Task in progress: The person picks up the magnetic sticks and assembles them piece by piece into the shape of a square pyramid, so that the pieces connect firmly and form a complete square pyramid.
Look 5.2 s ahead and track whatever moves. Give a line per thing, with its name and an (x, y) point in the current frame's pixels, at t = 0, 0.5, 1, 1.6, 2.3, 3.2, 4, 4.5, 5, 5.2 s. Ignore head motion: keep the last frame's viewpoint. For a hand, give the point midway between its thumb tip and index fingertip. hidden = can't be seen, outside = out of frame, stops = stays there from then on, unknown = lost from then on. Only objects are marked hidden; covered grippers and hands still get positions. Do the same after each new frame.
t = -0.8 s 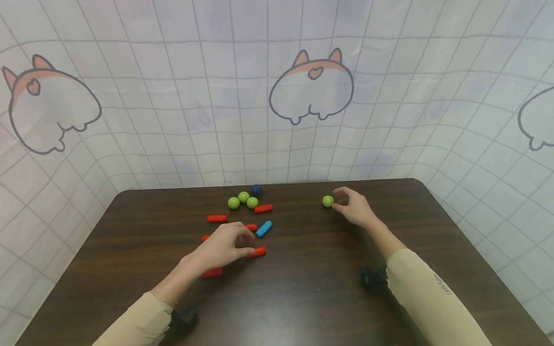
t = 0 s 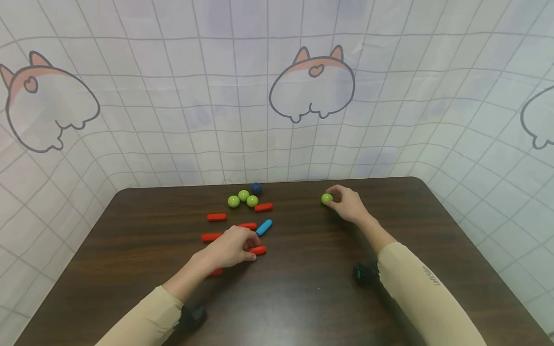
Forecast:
green magnetic ball: (326, 199) (324, 204) (320, 209) (317, 213) (309, 219) (300, 224) (303, 222) stops
red magnetic stick: (257, 251) (259, 249) (260, 244) (266, 237) (276, 227) (286, 226) (289, 224) stops
left hand: (259, 250) (260, 247) (263, 243) (268, 236) (277, 227) (286, 225) (284, 221) (264, 202) (240, 193) (236, 194)
right hand: (324, 196) (320, 201) (316, 207) (314, 211) (307, 217) (298, 223) stops

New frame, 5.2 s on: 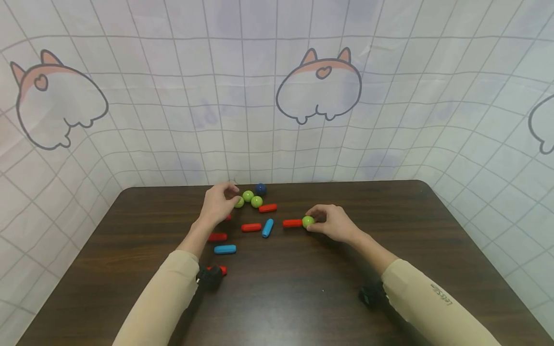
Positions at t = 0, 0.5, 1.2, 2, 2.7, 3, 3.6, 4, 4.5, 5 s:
green magnetic ball: (239, 202) (238, 202) (237, 204) (236, 204) (250, 202) (258, 205) (274, 214) (278, 219) (279, 221) (284, 220)
left hand: (240, 194) (241, 196) (241, 199) (241, 201) (256, 200) (263, 203) (277, 212) (282, 217) (283, 219) (279, 210)

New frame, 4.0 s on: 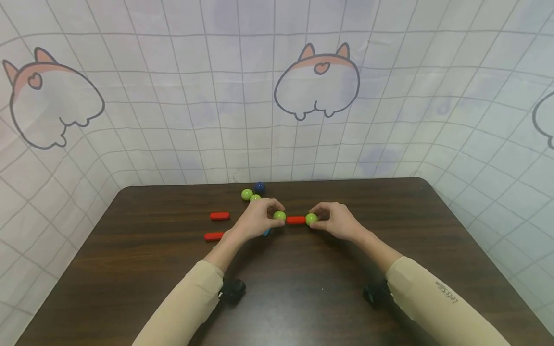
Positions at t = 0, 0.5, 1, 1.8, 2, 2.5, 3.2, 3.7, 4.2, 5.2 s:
green magnetic ball: (311, 219) (312, 219) (316, 218) (320, 222) (321, 225) (320, 228) (322, 238) (319, 240) (317, 239) (313, 238)
green magnetic ball: (280, 217) (281, 218) (285, 217) (291, 211) (293, 210) (294, 211) (308, 212) (309, 213) (307, 211) (305, 210)
red magnetic stick: (296, 220) (297, 219) (302, 218) (305, 218) (306, 217) (306, 218) (314, 224) (313, 226) (311, 224) (309, 224)
red magnetic stick: (253, 225) (253, 225) (253, 225) (253, 225) (253, 225) (254, 226) (254, 226) (257, 221) (271, 213) (288, 212)
left hand: (283, 215) (285, 217) (280, 208) (259, 216) (257, 220) (258, 224) (257, 225) (259, 220) (272, 212) (289, 210)

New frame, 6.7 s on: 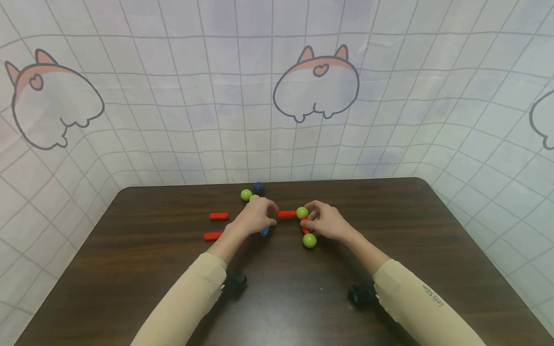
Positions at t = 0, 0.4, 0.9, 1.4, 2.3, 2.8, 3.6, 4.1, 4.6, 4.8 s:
green magnetic ball: (246, 195) (246, 195) (246, 195) (246, 195) (245, 195) (242, 196) (253, 197) (262, 204) (268, 211) (270, 213)
left hand: (277, 215) (270, 218) (263, 209) (250, 193) (249, 193) (247, 193) (258, 195) (265, 202) (272, 209) (274, 211)

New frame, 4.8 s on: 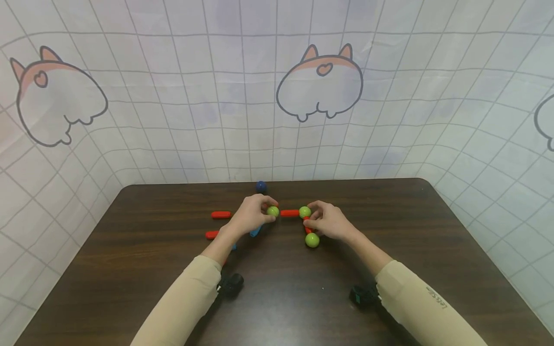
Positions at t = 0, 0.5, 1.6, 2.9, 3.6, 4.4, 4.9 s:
green magnetic ball: (313, 240) (313, 241) (310, 245) (302, 248) (291, 247) (278, 244) (276, 244)
green magnetic ball: (305, 212) (307, 213) (315, 217) (322, 227) (322, 235) (312, 239) (310, 240)
green magnetic ball: (273, 212) (276, 215) (286, 209) (298, 207) (305, 210) stops
red magnetic stick: (308, 226) (309, 226) (313, 231) (312, 236) (307, 241) (295, 242) (294, 242)
red magnetic stick: (290, 213) (291, 214) (301, 213) (309, 217) (312, 222) (307, 226) (306, 226)
red magnetic stick: hidden hidden (271, 205) (276, 209) (281, 212) (288, 214) (289, 215)
left hand: (277, 210) (277, 211) (270, 204) (276, 207) (281, 210) (289, 212) (289, 211)

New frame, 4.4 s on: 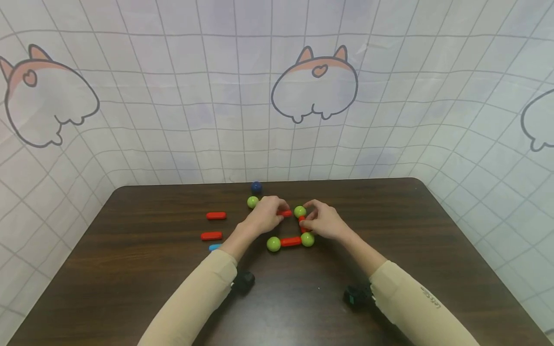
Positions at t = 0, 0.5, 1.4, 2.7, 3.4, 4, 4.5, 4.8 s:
green magnetic ball: (253, 202) (253, 202) (253, 205) (259, 209) (270, 212) (271, 213) (275, 212) (276, 212)
left hand: (285, 212) (285, 212) (259, 202) (264, 205) (274, 208) (270, 207) (250, 207) (234, 208)

